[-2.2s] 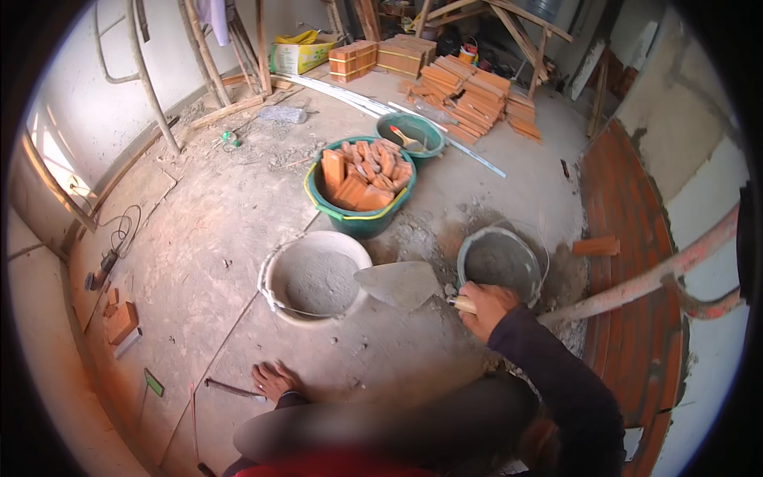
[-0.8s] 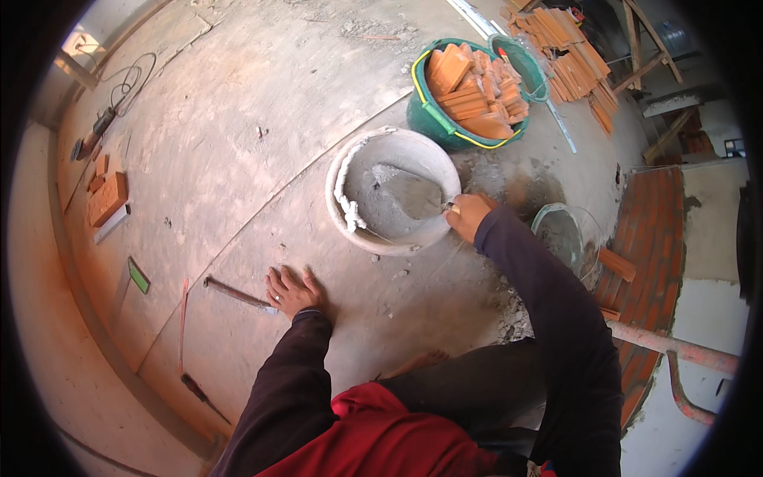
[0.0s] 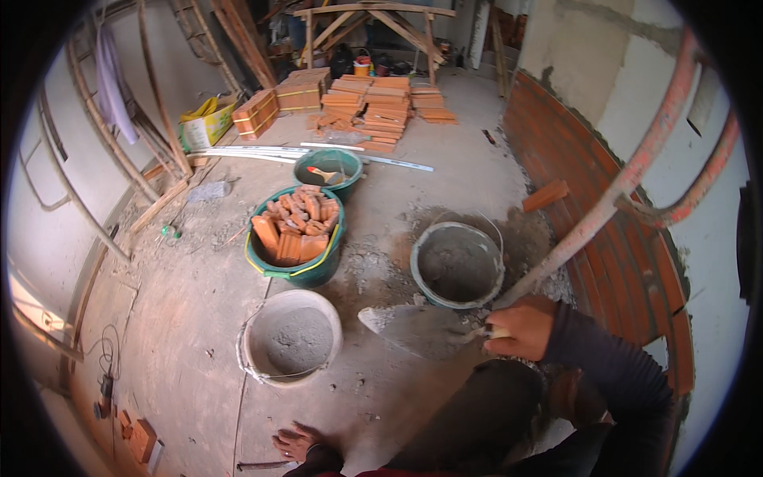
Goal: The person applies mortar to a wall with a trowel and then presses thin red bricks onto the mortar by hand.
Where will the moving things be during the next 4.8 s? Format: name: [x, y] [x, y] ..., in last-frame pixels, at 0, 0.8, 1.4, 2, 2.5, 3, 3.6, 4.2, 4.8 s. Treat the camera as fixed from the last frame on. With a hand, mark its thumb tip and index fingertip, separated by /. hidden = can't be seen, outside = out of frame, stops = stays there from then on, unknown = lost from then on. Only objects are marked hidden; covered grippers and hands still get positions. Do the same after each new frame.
steel trowel with wooden handle: [432, 332] [682, 358] [699, 339] [702, 386] [701, 357] [702, 392] [700, 338] [707, 354] [606, 435]
left hand: [294, 425]/[279, 432] [390, 378]/[370, 371] unknown
right hand: [488, 348]/[500, 334] [691, 389]/[690, 395] [712, 359]/[709, 369] unknown

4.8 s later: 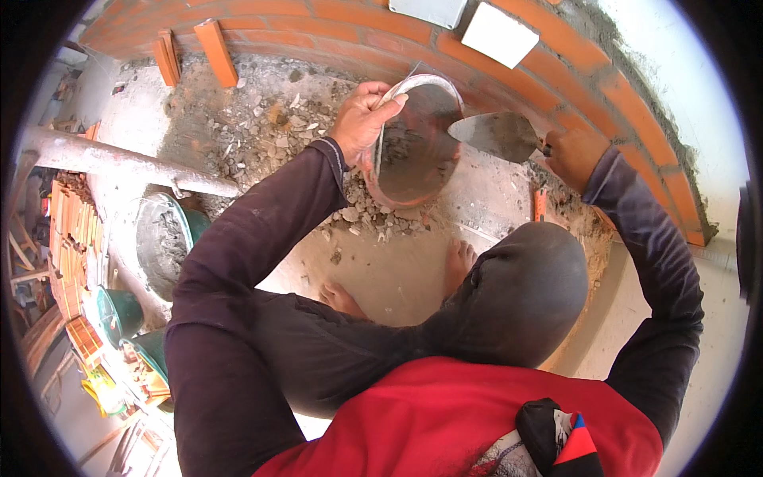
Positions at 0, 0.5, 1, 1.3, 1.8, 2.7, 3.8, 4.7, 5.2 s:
steel trowel with wooden handle: [502, 136] [437, 121] [419, 155] [397, 169] [408, 144] [415, 139] [427, 173] [538, 60] outside
reddish-orange mortar bucket: [412, 142] [415, 139] [412, 141] [410, 140] [410, 141] [407, 141] [417, 140] [378, 125] [342, 100]
left hand: [399, 99]/[401, 107] [395, 96]/[402, 94] [387, 101]/[392, 94] [379, 103]/[386, 97] [387, 107]/[395, 107] [391, 109]/[397, 109] [401, 106]/[407, 106] [312, 100]/[329, 102] [425, 6]/outside
right hand: [554, 155]/[555, 148] [481, 149]/[483, 143] [465, 181]/[458, 176] [435, 196]/[433, 198] [439, 168]/[448, 179] [443, 140]/[458, 150] [482, 167]/[473, 156] [563, 133]/[561, 131] [640, 29]/[649, 65]

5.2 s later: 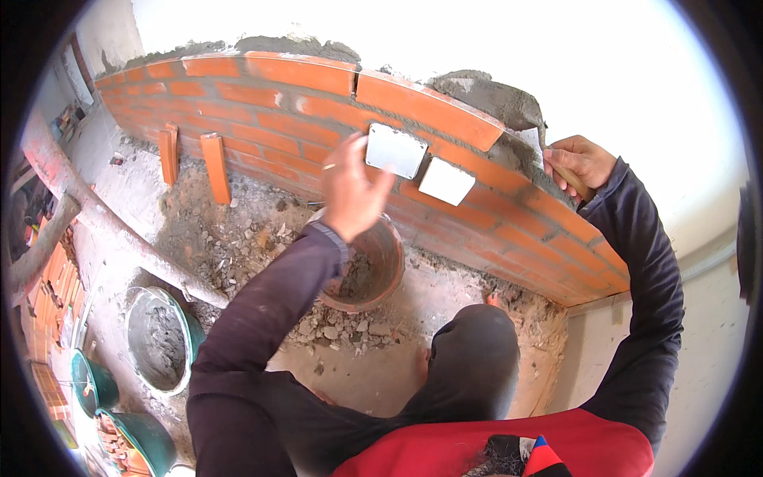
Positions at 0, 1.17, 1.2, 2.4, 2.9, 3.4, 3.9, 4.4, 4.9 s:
steel trowel with wooden handle: [510, 112] [521, 95] [519, 98] [506, 106] [459, 68] [468, 60] [477, 77] [477, 83] [508, 95]
right hand: [546, 150]/[554, 175] [561, 149]/[570, 159] [562, 150]/[571, 158] [532, 156]/[545, 157] [506, 89]/[525, 110] [515, 88]/[534, 106] [519, 105]/[538, 119] [521, 104]/[540, 120] [558, 121]/[570, 137]

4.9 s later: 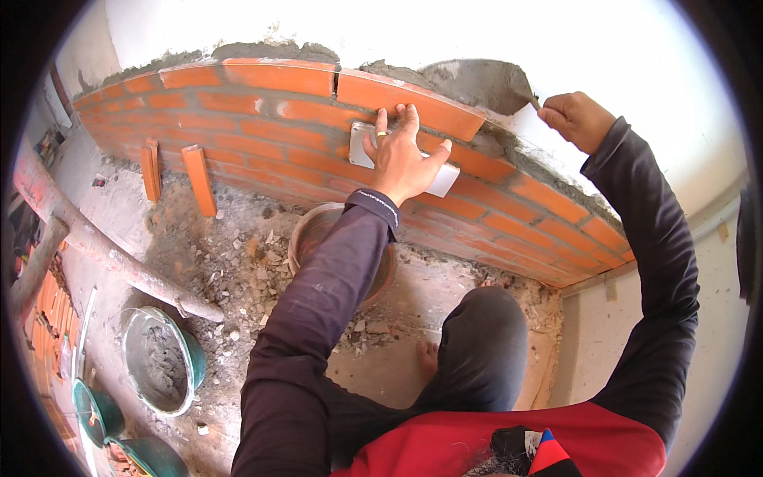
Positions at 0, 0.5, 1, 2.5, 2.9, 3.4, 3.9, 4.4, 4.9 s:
steel trowel with wooden handle: [491, 86] [501, 90] [500, 71] [382, 257] [384, 274] [377, 298] [427, 189] [399, 61] [400, 56]
reddish-orange mortar bucket: [328, 241] [328, 241] [328, 241] [342, 265] [366, 272] [367, 275] [342, 265] [314, 290] [314, 290]
left hand: [447, 149]/[405, 107] [447, 149]/[406, 108] [445, 150]/[408, 108] [312, 203]/[310, 220] [354, 208]/[350, 220] [341, 215]/[336, 229] [312, 207]/[304, 225] [323, 154]/[308, 158] [376, 120]/[344, 101]
right hand: [542, 108]/[554, 122] [548, 116]/[562, 127] [545, 111]/[555, 120] [426, 231]/[426, 229] [419, 250]/[419, 248] [421, 306]/[418, 305] [466, 239]/[463, 237] [444, 83]/[449, 100] [450, 58]/[467, 79]

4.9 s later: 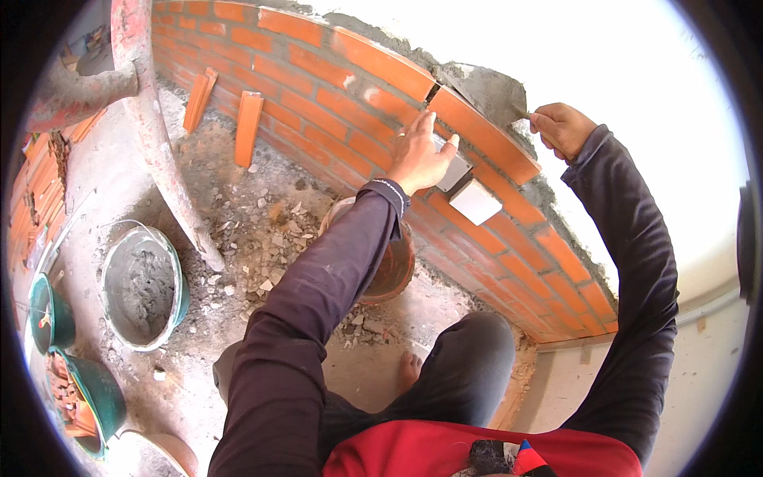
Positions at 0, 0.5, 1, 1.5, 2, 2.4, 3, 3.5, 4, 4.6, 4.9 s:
steel trowel with wooden handle: [495, 95] [506, 93] [501, 90] [485, 84] [500, 82] [501, 86] [505, 98] [501, 94] [490, 72] [491, 87] [497, 94]
left hand: [454, 138]/[428, 111] [470, 146]/[441, 114] unknown
right hand: [533, 114]/[539, 135] [544, 123]/[551, 131] [534, 124]/[539, 128] [519, 112]/[523, 117] [537, 116]/[544, 125] [536, 120]/[541, 124] [541, 130]/[546, 135] [537, 127]/[542, 133] [524, 105]/[530, 111] [525, 114]/[531, 119] [531, 120]/[538, 126]

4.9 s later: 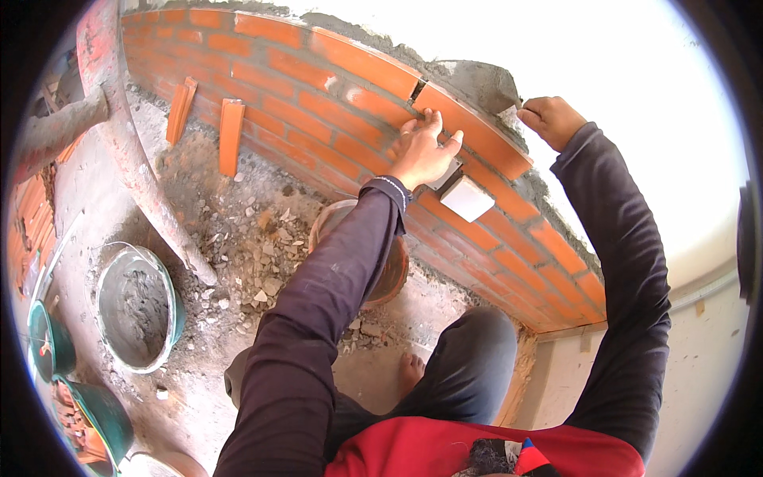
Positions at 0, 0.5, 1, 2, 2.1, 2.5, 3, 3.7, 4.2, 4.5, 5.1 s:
steel trowel with wooden handle: [484, 87] [493, 88] [499, 93] [531, 136] [491, 192] [405, 289] [437, 280] [471, 246] [418, 253] [426, 236] [432, 237]
reddish-orange mortar bucket: [383, 270] [383, 270] [383, 270] [383, 270] [383, 270] [352, 256] [354, 258] [365, 258] stops
left hand: [460, 139]/[432, 113] [456, 139]/[429, 112] [455, 139]/[429, 111] [427, 121]/[416, 115] [400, 131]/[388, 144] [329, 188]/[315, 196] [333, 188]/[320, 200] [372, 169]/[359, 141] [442, 161]/[438, 108] [437, 170]/[440, 110] [435, 168]/[442, 113]
right hand: [521, 112]/[527, 117] [530, 117]/[536, 123] [534, 128]/[541, 135] [563, 186]/[561, 202] [530, 228]/[527, 248] [437, 299]/[442, 317] [451, 316]/[451, 310] [483, 283]/[485, 263] [443, 204]/[431, 193] [448, 192]/[441, 181] [449, 194]/[444, 181]

